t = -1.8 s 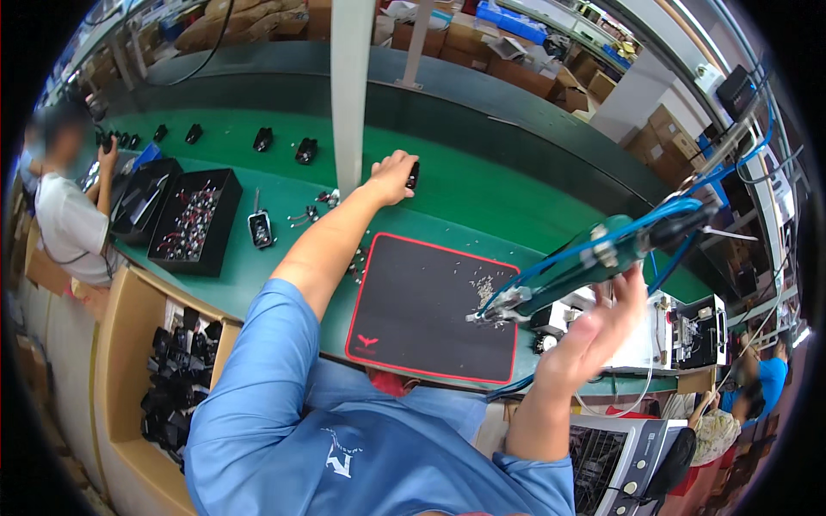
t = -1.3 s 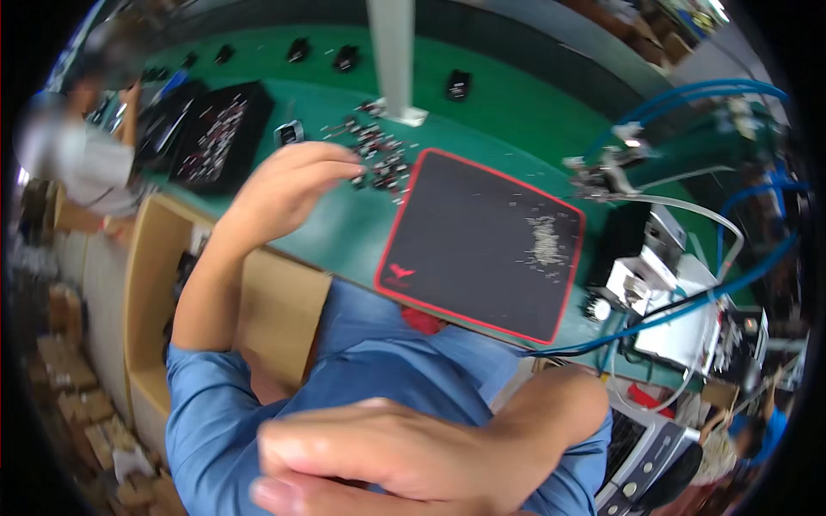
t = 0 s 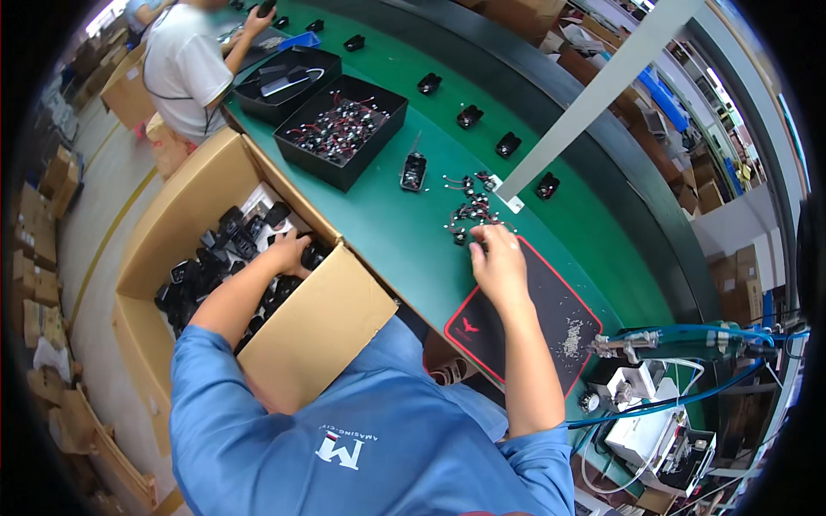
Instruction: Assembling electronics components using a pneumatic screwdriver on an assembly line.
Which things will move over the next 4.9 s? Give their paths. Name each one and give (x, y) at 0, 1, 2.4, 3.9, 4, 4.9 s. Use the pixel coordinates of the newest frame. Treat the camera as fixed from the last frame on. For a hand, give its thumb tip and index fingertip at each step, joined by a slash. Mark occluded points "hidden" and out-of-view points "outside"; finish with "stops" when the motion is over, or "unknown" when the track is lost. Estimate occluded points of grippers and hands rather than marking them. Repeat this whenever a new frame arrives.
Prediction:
black plastic housing: hidden (273, 221) (435, 298) (508, 323) (508, 321) (516, 338)
small wired electronic component: hidden (493, 316) (488, 270) (518, 372) (517, 372) (525, 381)
left hand: (307, 281)/(310, 238) (292, 244)/(285, 202) (456, 302)/(460, 280) (494, 351)/(524, 302) (489, 354)/(523, 302) (498, 335)/(545, 336)
right hand: (473, 247)/(475, 234) (483, 308)/(492, 299) (480, 266)/(483, 257) (513, 372)/(524, 363) (511, 370)/(522, 363) (520, 381)/(529, 377)

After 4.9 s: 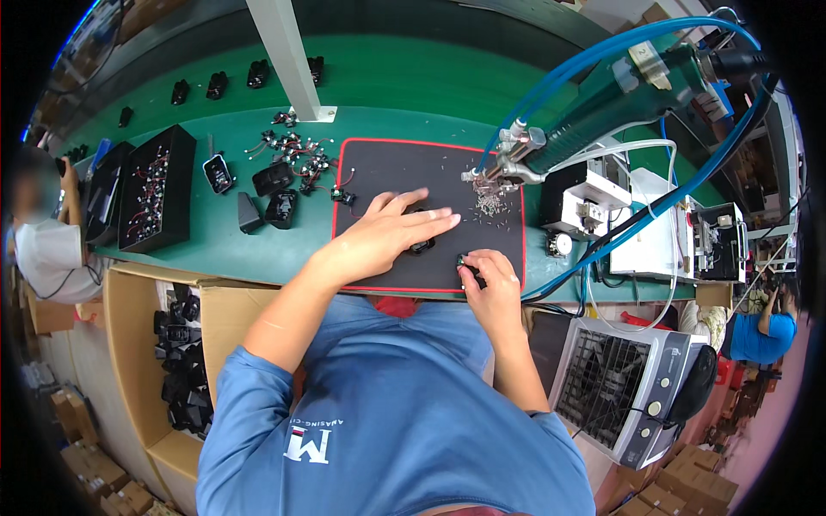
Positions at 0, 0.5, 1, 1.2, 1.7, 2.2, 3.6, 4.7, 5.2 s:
green pneumatic screwdriver: (613, 106) (613, 106) (613, 106) (613, 106) (594, 90) (531, 173) (617, 117) (590, 106) (594, 108)
small wired electronic component: (469, 267) (425, 242) (425, 246) (427, 248) hidden hidden hidden hidden hidden
left hand: (403, 244)/(447, 212) (422, 261)/(416, 192) (423, 266)/(426, 212) (426, 267)/(428, 215) (425, 265)/(420, 243) (428, 267)/(427, 235) (565, 201)/(570, 148) (557, 193)/(552, 141) (555, 193)/(549, 140)
right hand: (463, 270)/(468, 261) (430, 253)/(430, 242) (428, 255)/(425, 243) (433, 257)/(428, 246) (607, 93)/(582, 62) (594, 230)/(479, 144) (492, 222)/(503, 221) stops

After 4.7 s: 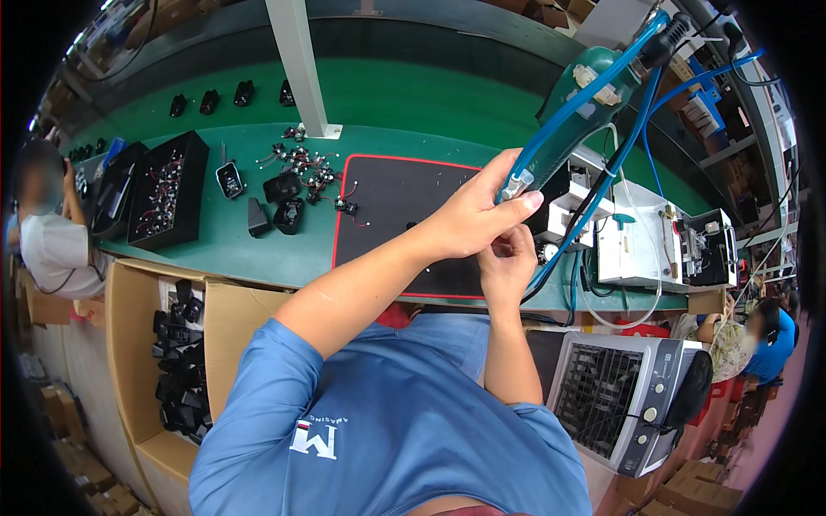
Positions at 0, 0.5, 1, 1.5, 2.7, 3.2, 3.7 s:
green pneumatic screwdriver: (568, 119) (571, 121) (564, 119) (558, 112) (552, 111) stops
left hand: (540, 198)/(537, 153) (539, 198)/(534, 154) (537, 197)/(534, 160) (534, 195)/(530, 167) (532, 193)/(527, 160) (533, 190)/(529, 157) (524, 184)/(522, 151)

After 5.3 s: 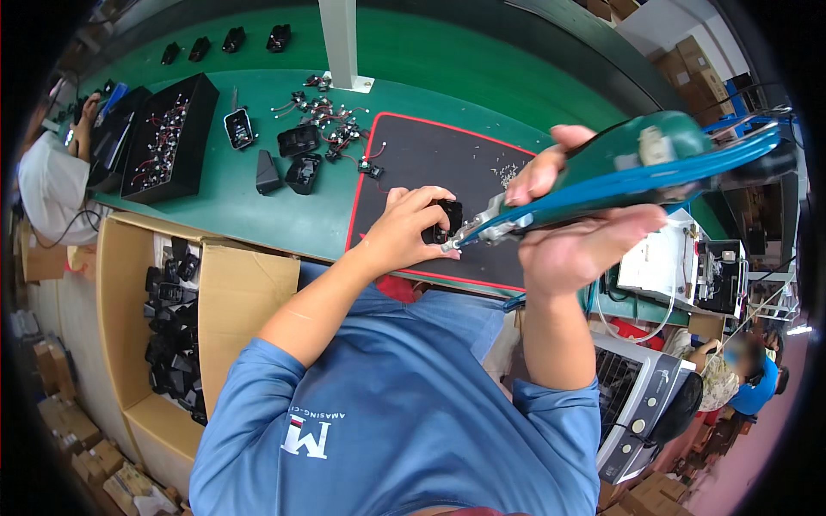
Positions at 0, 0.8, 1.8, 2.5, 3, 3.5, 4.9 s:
green pneumatic screwdriver: (607, 174) (586, 188) (561, 170) (630, 147) (644, 98) stops
black plastic housing: (444, 221) (442, 219) (443, 228) (446, 226) (418, 136) (384, 45) (384, 45)
black plastic housing: (303, 174) (303, 174) (303, 174) (303, 174) (303, 173) (304, 171) (427, 241)
left hand: (450, 260)/(443, 225) (452, 258)/(439, 228) (453, 263)/(450, 208) (450, 255)/(452, 197) (407, 74)/(417, 40) (316, 195)/(313, 143) (425, 283)/(431, 224)
right hand: (681, 237)/(556, 121) (635, 244)/(531, 147) (617, 222)/(514, 133) (699, 207)/(597, 83) (609, 232)/(659, 206) (375, 187)/(382, 171) (459, 255)/(462, 248)

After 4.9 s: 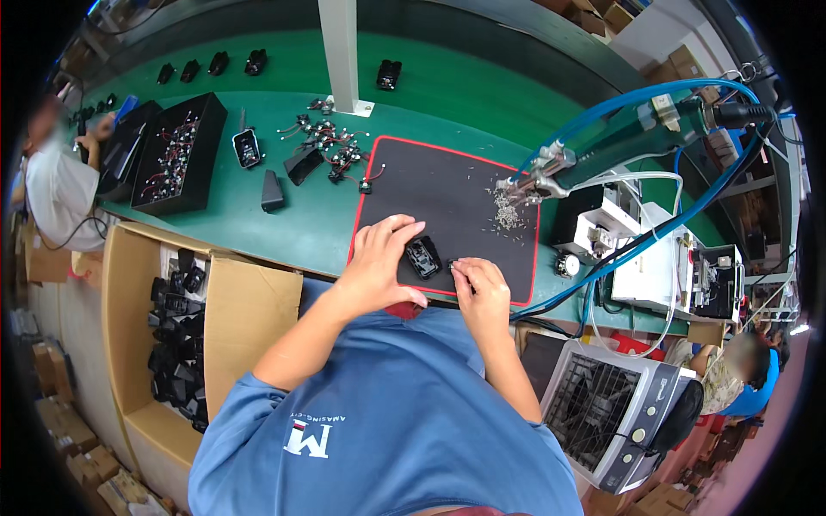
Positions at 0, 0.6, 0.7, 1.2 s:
left hand: (423, 298)/(428, 242) (433, 290)/(441, 228) (432, 290)/(444, 229) (435, 282)/(451, 231)
right hand: (456, 272)/(458, 265) (439, 278)/(441, 270) (439, 277)/(442, 270) (443, 269)/(445, 264)

